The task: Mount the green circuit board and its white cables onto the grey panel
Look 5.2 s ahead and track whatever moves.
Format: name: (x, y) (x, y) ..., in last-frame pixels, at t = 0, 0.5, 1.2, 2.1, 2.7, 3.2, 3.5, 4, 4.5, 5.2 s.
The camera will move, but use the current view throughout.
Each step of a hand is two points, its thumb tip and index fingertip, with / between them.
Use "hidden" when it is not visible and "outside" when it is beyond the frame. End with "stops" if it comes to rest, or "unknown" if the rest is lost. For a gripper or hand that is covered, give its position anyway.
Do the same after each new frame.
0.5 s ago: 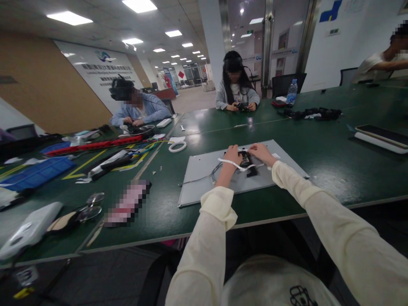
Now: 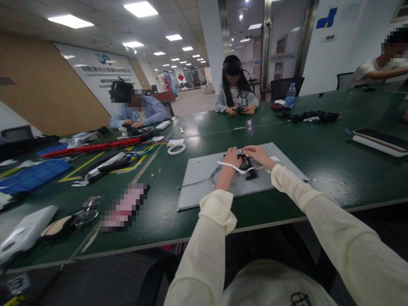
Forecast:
white tape strip: (230, 166) (230, 165) (230, 165) (231, 164) (230, 164) (222, 172) (225, 174) (232, 180) (234, 181) (228, 181)
left hand: (239, 157)/(238, 148) (239, 157)/(236, 146) (239, 157)/(237, 147) (239, 158)/(241, 156) (238, 158)/(236, 149) (231, 157)/(236, 152) (243, 156)/(246, 156) (246, 168)/(248, 164) (247, 171)/(248, 167) (237, 171)/(239, 166)
right hand: (245, 152)/(242, 151) (246, 155)/(242, 155) (246, 155)/(243, 155) (250, 156)/(250, 154) (258, 159)/(257, 155) (251, 166)/(254, 169) (248, 162)/(251, 165) (252, 165)/(251, 162) (255, 167)/(253, 162) (251, 165)/(247, 162)

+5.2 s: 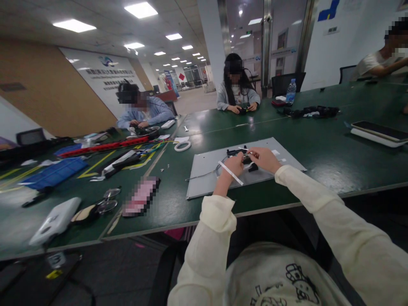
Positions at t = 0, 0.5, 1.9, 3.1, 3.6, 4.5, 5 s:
white tape strip: (231, 173) (219, 165) (216, 159) (214, 167) (215, 169) (217, 171) (215, 168)
left hand: (240, 163)/(241, 159) (227, 158)/(225, 155) (217, 168)/(217, 162) (216, 169)/(215, 164) (214, 169)/(216, 168) (215, 168)/(213, 167) (210, 166)/(212, 167)
right hand: (252, 157)/(248, 154) (225, 167)/(221, 167) (223, 165)/(218, 163) (223, 169)/(217, 169) (222, 171)/(217, 174) (222, 174)/(222, 177) (221, 181)/(217, 184)

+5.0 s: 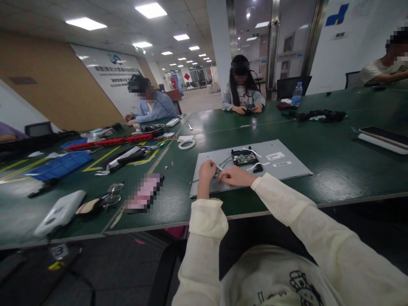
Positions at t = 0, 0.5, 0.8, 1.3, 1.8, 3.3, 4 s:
grey panel: (245, 167) (245, 167) (250, 161) (282, 156) (302, 152) (311, 152) (322, 150)
white tape strip: (219, 167) (212, 163) (291, 133) stops
left hand: (213, 165)/(215, 166) (206, 159)/(207, 161) (207, 160)/(208, 161) (212, 163)/(213, 166) (215, 165)/(216, 168) stops
right hand: (225, 180)/(220, 183) (225, 196)/(216, 176) (223, 185)/(218, 169) (242, 156)/(246, 147) (259, 145)/(265, 141) (278, 146)/(285, 142) (282, 144)/(293, 142)

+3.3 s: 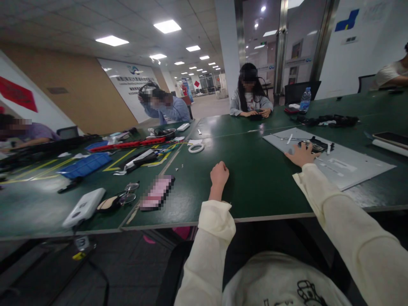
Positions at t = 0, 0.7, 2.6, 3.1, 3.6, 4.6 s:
grey panel: (322, 156) (333, 155) stops
green circuit board with cables: (316, 147) (316, 147) hidden (323, 140) (324, 131) (253, 150)
white tape strip: (290, 139) (290, 139) (290, 139) (290, 139) (300, 130) (230, 158)
white tape strip: (329, 148) (329, 148) hidden (338, 142) (340, 135) (263, 144)
left hand: (225, 168)/(226, 169) (224, 169)/(225, 168) (225, 168)/(225, 167) (225, 168)/(225, 167) (225, 168)/(225, 167) (222, 158)/(223, 157)

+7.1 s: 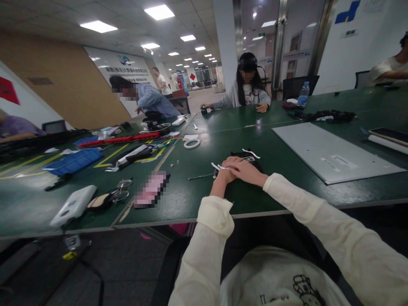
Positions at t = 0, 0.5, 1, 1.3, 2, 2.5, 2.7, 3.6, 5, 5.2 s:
grey panel: (330, 150) (330, 150) (331, 151) (328, 152) (314, 152) (292, 155) (269, 156) (253, 164) (245, 165) (245, 165)
green circuit board with cables: (247, 161) (247, 161) (247, 161) (247, 162) (246, 158) (241, 147) (242, 145) (249, 155) (247, 158) (246, 158)
white tape strip: (215, 167) (215, 167) (215, 167) (215, 167) (215, 166) (212, 160) (213, 157) (219, 161) (216, 166) (217, 168)
white tape strip: (226, 168) (231, 169) (231, 170) (232, 167) (235, 162) (228, 154) (230, 151) (234, 159) (238, 155) (245, 149)
white tape strip: (252, 153) (252, 153) (252, 153) (252, 153) (252, 151) (247, 139) (248, 135) (255, 148) (252, 152) (254, 154)
left hand: (239, 169)/(243, 162) (242, 167)/(243, 160) (242, 167)/(243, 160) (246, 168)/(242, 159) (250, 165)/(241, 157) (246, 155)/(237, 147) (246, 152)/(238, 144) (251, 163)/(245, 154) (249, 155)/(247, 155) (249, 150)/(249, 150)
right hand: (231, 171)/(223, 169) (276, 140)/(281, 133) (292, 145)/(299, 144) (289, 146)/(296, 145) (277, 148)/(285, 147) (257, 161)/(262, 153) (248, 175)/(250, 163) (283, 153)/(284, 148) (268, 154)/(268, 145) (268, 153)/(268, 145)

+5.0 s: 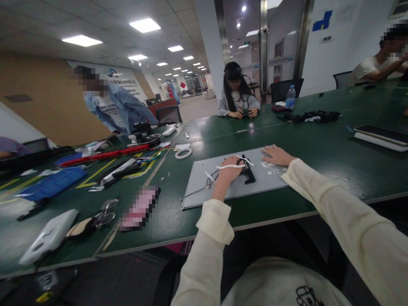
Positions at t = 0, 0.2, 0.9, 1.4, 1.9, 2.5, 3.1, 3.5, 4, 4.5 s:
white tape strip: (231, 166) (238, 159) (232, 164) (232, 164) (232, 164) (233, 164) (233, 163) (233, 164) (237, 163) (245, 157)
left hand: (243, 163)/(241, 162) (242, 158)/(243, 157) (239, 161)/(240, 160) (239, 163)/(240, 158) (239, 162)/(239, 158) (240, 162)/(240, 157) (242, 162)/(242, 158) (242, 161)/(241, 161) (245, 158)/(244, 159) (235, 146)/(244, 157)
right hand: (263, 159)/(262, 150) (262, 158)/(261, 150) (252, 158)/(251, 159) (249, 163)/(252, 163) (252, 158)/(250, 156) (253, 161)/(249, 162) (251, 164)/(248, 161) (254, 165)/(247, 160) (248, 157)/(249, 166) (255, 157)/(260, 162)

